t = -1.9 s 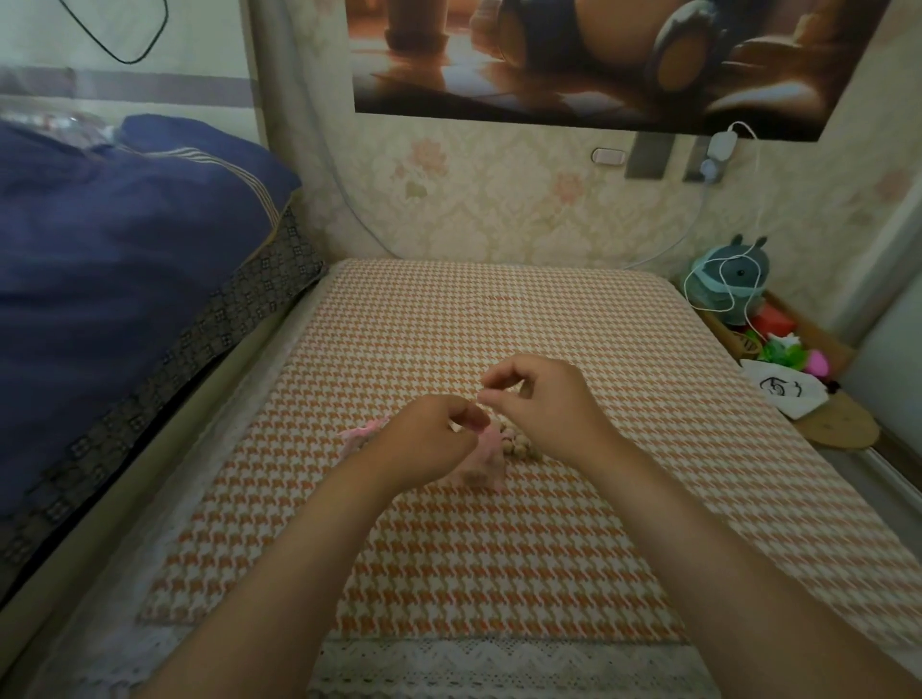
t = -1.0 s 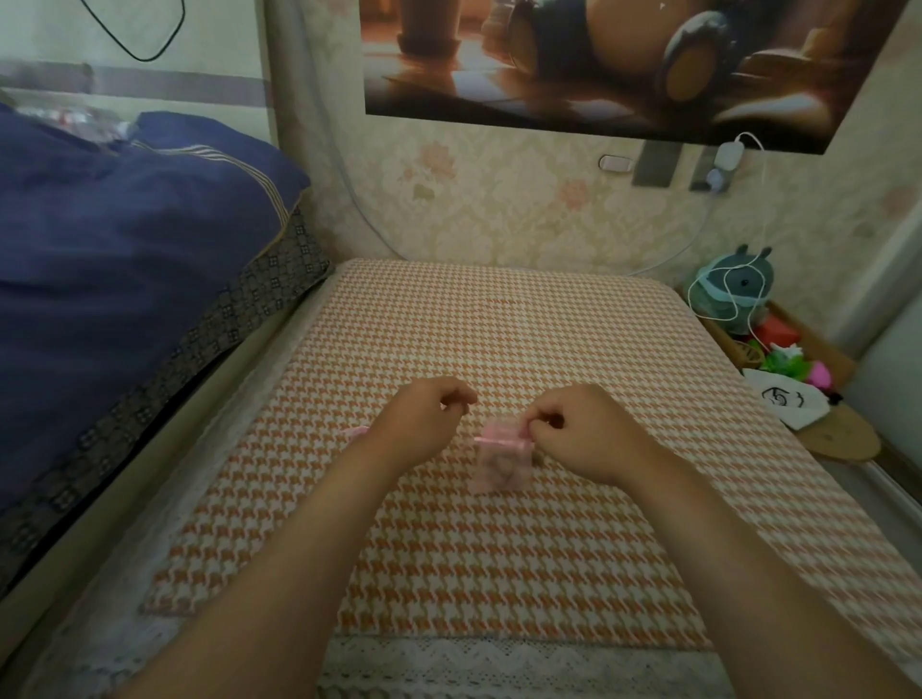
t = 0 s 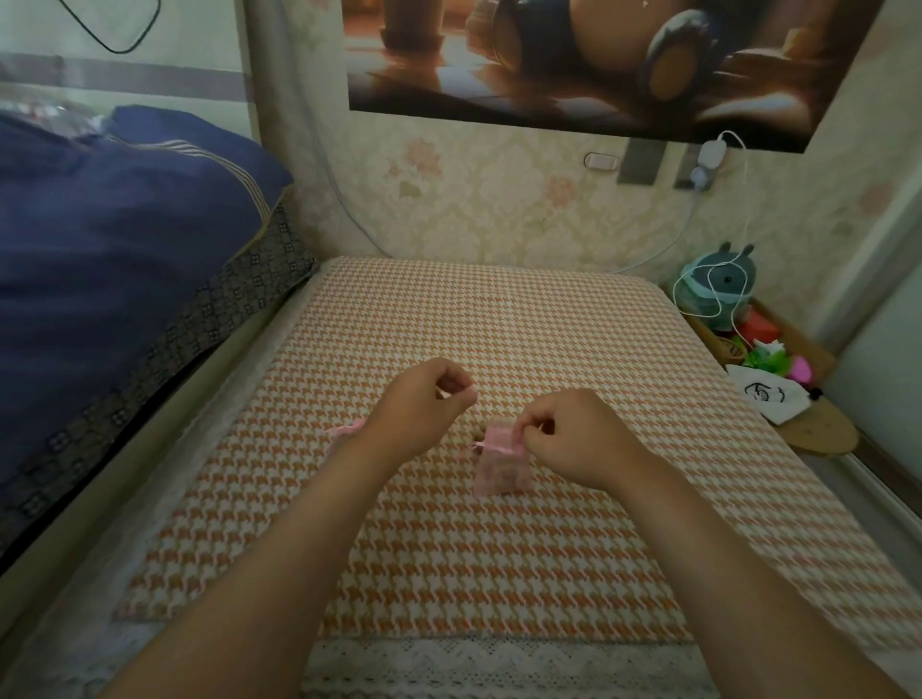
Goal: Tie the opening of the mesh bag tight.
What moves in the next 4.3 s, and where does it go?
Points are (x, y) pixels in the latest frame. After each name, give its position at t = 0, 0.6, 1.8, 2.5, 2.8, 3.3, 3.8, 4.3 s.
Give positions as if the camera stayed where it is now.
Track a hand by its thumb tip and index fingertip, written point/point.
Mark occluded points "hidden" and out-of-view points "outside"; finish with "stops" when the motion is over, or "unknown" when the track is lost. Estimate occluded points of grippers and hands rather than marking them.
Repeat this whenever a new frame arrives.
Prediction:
pink mesh drawstring bag: (503, 461) (504, 457) (510, 461) (461, 428) (448, 437) (451, 443) (465, 444) (432, 443)
left hand: (475, 392)/(469, 387) (475, 397)/(483, 394) (519, 414)/(520, 413) (446, 390)/(451, 409) (435, 403)/(452, 410) (437, 410)/(459, 401) (449, 411)/(466, 402) (417, 407)/(436, 420)
right hand: (526, 430)/(514, 444) (532, 426)/(517, 437) (529, 430)/(515, 439) (516, 431)/(498, 413) (486, 448)/(475, 437) (483, 382)/(481, 378) (474, 399)/(467, 391) (470, 423)/(462, 434)

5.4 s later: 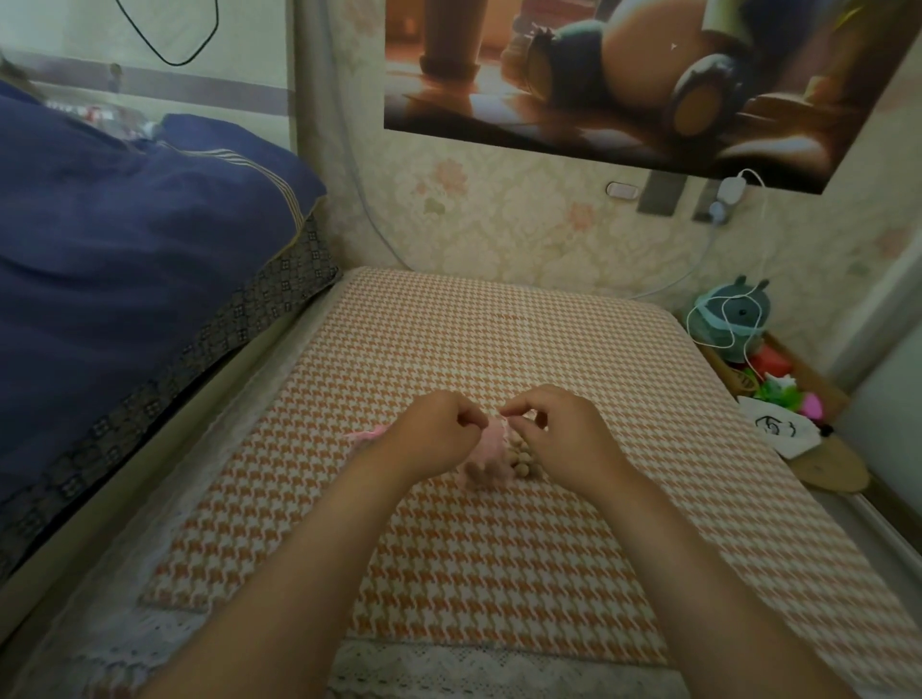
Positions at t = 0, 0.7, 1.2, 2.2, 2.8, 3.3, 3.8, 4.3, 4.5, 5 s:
pink mesh drawstring bag: (487, 457) (495, 463) (492, 465) (535, 475) (539, 479) (535, 476) (535, 476) (539, 478) (536, 472) (501, 447)
left hand: (473, 422)/(488, 421) (488, 434)/(506, 427) (487, 436)/(508, 428) (503, 442)/(504, 434) (552, 431)/(557, 431) (507, 457)/(515, 444) (527, 400)/(520, 396) (554, 431)/(556, 445) (540, 421)/(519, 457) (494, 415)/(506, 424)
right hand: (510, 415)/(500, 410) (534, 424)/(532, 417) (498, 426)/(495, 425) (556, 436)/(591, 466) (563, 444)/(591, 472) (555, 437)/(574, 466) (554, 438)/(564, 464) (565, 440)/(588, 468) (558, 432)/(560, 459) (547, 454)/(537, 443)

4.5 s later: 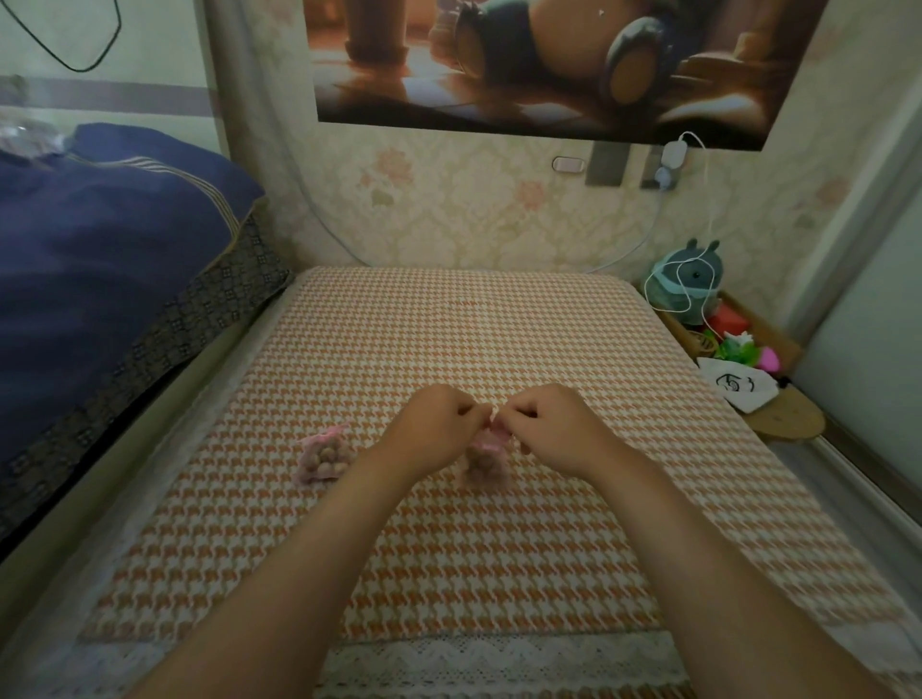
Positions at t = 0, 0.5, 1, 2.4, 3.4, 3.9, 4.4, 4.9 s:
pink mesh drawstring bag: (486, 455) (449, 435) (436, 445) (437, 446) (439, 445) (436, 447) (435, 448) (448, 436)
left hand: (486, 404)/(468, 443) (439, 404)/(453, 411) (430, 411)/(448, 403) (427, 414)/(451, 405) (428, 415)/(447, 406) (432, 413)/(452, 409) (444, 415)/(446, 391) (466, 468)/(457, 433)
right hand: (504, 413)/(509, 440) (501, 436)/(491, 426) (476, 396)/(475, 384) (475, 404)/(474, 396) (470, 443)/(464, 440) (442, 394)/(441, 386) (452, 424)/(438, 418) (459, 427)/(447, 423)

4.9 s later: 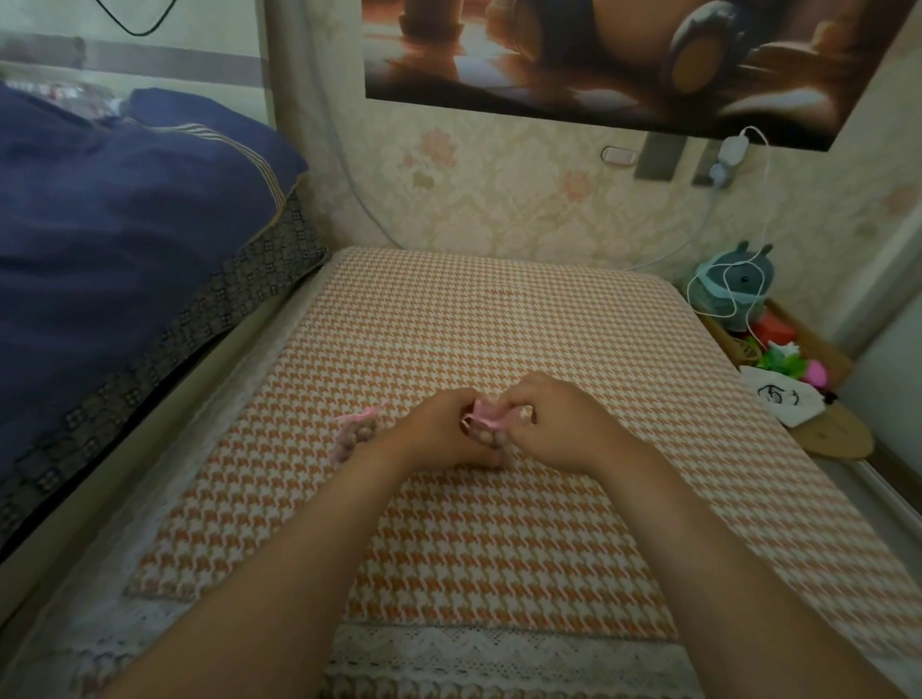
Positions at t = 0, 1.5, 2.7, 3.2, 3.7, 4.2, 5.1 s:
left hand: (505, 459)/(496, 423) (477, 398)/(473, 418) (479, 403)/(495, 398) (473, 402)/(489, 397) (475, 403)/(493, 397) (477, 404)/(494, 400) (480, 434)/(489, 406)
right hand: (500, 417)/(487, 413) (549, 423)/(530, 409) (515, 399)/(488, 398) (523, 417)/(494, 398) (516, 376)/(517, 366) (491, 400)/(477, 401) (508, 420)/(493, 374)

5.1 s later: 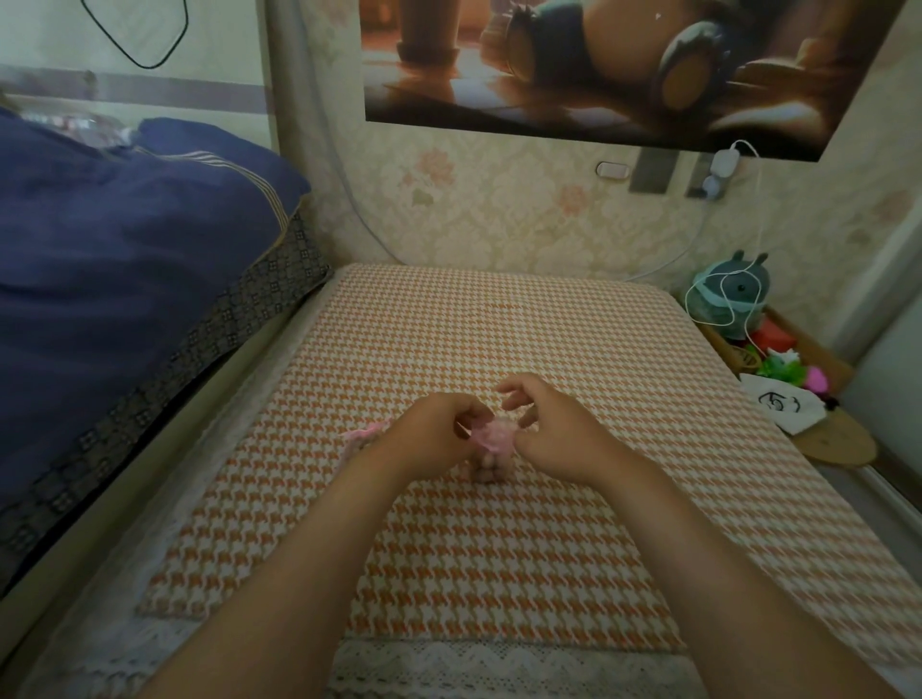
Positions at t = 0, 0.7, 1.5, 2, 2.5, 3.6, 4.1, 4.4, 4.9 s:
pink mesh drawstring bag: (493, 451) (488, 449) (475, 440) (493, 476) (478, 484) (471, 492) (480, 485) stops
left hand: (482, 448)/(491, 420) (453, 424)/(443, 447) (432, 397)/(447, 416) (461, 411)/(467, 434) (503, 427)/(506, 448) (486, 491)/(474, 471) (481, 467)/(448, 475) (472, 473)/(457, 459) (458, 461)/(467, 443)
right hand: (510, 433)/(494, 388) (531, 431)/(538, 450) (538, 440)/(534, 450) (532, 438)/(528, 449) (501, 428)/(488, 438) (488, 455)/(484, 469) (494, 452)/(486, 462) (472, 464)/(464, 463) (472, 454)/(466, 468)

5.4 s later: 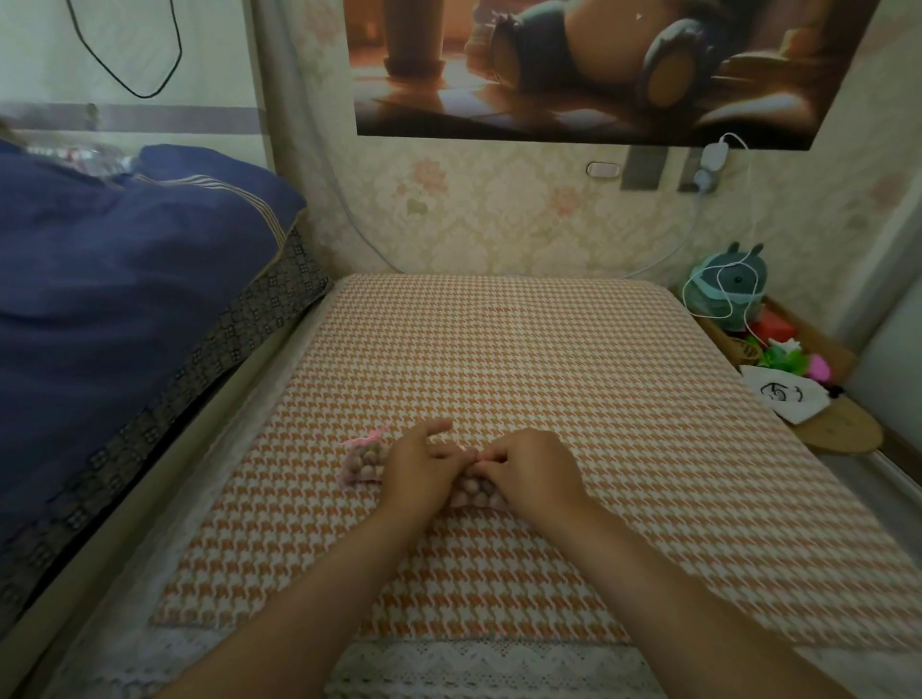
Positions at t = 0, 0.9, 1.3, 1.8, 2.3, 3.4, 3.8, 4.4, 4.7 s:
pink mesh drawstring bag: (475, 486) (485, 480) (482, 486) (487, 493) (486, 506) (507, 506) (499, 505) (497, 498) (489, 504)
left hand: (469, 452)/(456, 429) (479, 447)/(480, 436) (476, 452)/(480, 438) (484, 453)/(487, 449) (492, 466)/(474, 447) (494, 473)/(486, 466) (497, 476)/(494, 475) (470, 470)/(473, 489) (465, 476)/(471, 492)
right hand: (474, 459)/(471, 468) (484, 447)/(478, 439) (480, 448)/(473, 447) (485, 469)/(483, 465) (487, 467)/(481, 461) (496, 476)/(494, 480) (500, 482)/(492, 493) (511, 489)/(513, 476) (504, 493)/(503, 480)

